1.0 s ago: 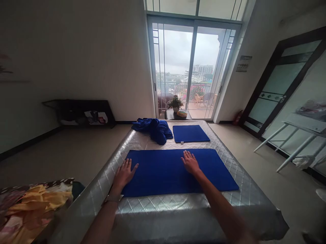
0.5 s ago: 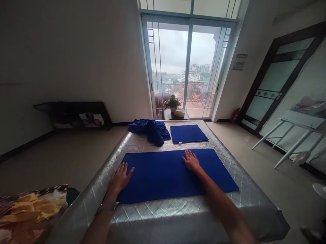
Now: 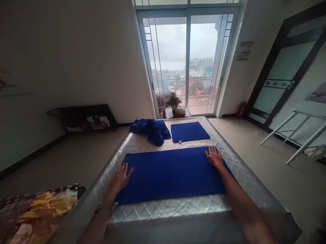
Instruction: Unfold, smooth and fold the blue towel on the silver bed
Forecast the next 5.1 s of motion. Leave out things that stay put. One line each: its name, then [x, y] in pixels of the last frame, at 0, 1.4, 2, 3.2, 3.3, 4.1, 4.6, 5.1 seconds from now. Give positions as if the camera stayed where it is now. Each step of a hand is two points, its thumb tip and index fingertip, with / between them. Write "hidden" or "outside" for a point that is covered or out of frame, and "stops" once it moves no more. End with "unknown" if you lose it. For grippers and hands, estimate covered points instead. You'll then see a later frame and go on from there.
right hand: [206, 151]/[210, 147] [207, 152]/[210, 147] [184, 153]/[185, 147] [206, 152]/[209, 147] [206, 151]/[209, 146] [206, 151]/[209, 147] [206, 151]/[210, 146] [184, 152]/[185, 147]

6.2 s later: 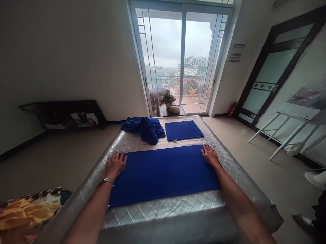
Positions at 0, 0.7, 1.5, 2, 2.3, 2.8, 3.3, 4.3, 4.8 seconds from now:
left hand: [127, 157]/[123, 152] [170, 157]/[166, 150] [132, 156]/[126, 152] [132, 156]/[127, 152] [132, 156]/[126, 152] [131, 156]/[126, 152] [168, 155]/[166, 149] [132, 156]/[127, 152] [131, 156]/[127, 152]

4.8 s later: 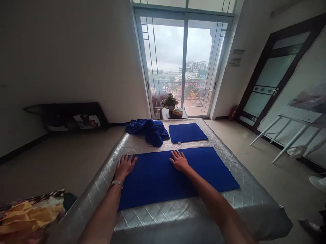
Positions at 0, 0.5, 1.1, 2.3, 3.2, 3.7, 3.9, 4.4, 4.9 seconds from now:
left hand: [136, 158]/[132, 154] [136, 158]/[132, 154] [150, 157]/[149, 153] [133, 168]/[125, 162] [131, 168]/[124, 162] [176, 173]/[171, 163] [174, 177]/[169, 166] [126, 188]/[120, 179] [127, 188]/[122, 178]
right hand: [170, 158]/[172, 152] [205, 152]/[207, 147] [206, 152]/[208, 147] [189, 157]/[189, 150] [208, 160]/[212, 154] [208, 160]/[211, 154] [208, 160]/[211, 154] [208, 160]/[211, 154] [175, 177]/[177, 166]

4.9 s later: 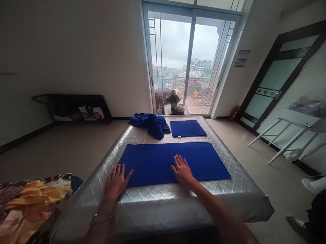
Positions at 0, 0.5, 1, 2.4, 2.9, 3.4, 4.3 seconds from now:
right hand: [174, 165]/[176, 157] [198, 166]/[201, 159] [213, 165]/[217, 159] [179, 164]/[181, 156] [191, 163]/[195, 155] [209, 161]/[214, 156] [210, 161]/[213, 156]

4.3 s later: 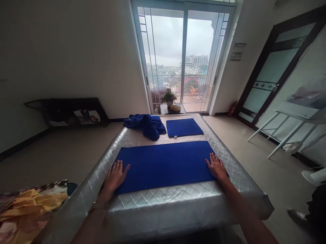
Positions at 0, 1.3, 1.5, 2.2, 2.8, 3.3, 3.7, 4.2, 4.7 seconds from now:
left hand: [130, 166]/[122, 161] [128, 166]/[117, 162] [128, 166]/[117, 162] [172, 154]/[168, 148] [140, 152]/[137, 147] [135, 152]/[131, 147] stops
right hand: [206, 160]/[210, 154] [197, 153]/[201, 147] [204, 152]/[208, 147] [204, 152]/[207, 147] [203, 153]/[207, 147] [201, 152]/[203, 146] [163, 150]/[165, 144] [195, 146]/[197, 141] [200, 145]/[203, 141]

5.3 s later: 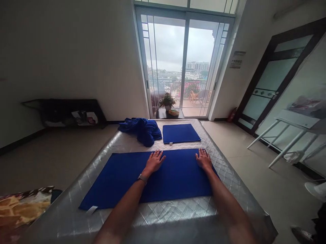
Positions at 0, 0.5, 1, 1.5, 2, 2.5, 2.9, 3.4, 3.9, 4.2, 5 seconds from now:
left hand: [164, 157]/[162, 151] [130, 157]/[126, 152] [126, 157]/[123, 152] [127, 157]/[123, 152] [126, 156]/[122, 152] [142, 152]/[137, 149] [159, 157]/[158, 152] [123, 156]/[118, 153] stops
right hand: [197, 154]/[200, 149] [197, 154]/[200, 149] [197, 154]/[200, 149] [161, 158]/[163, 152] [198, 154]/[201, 149] stops

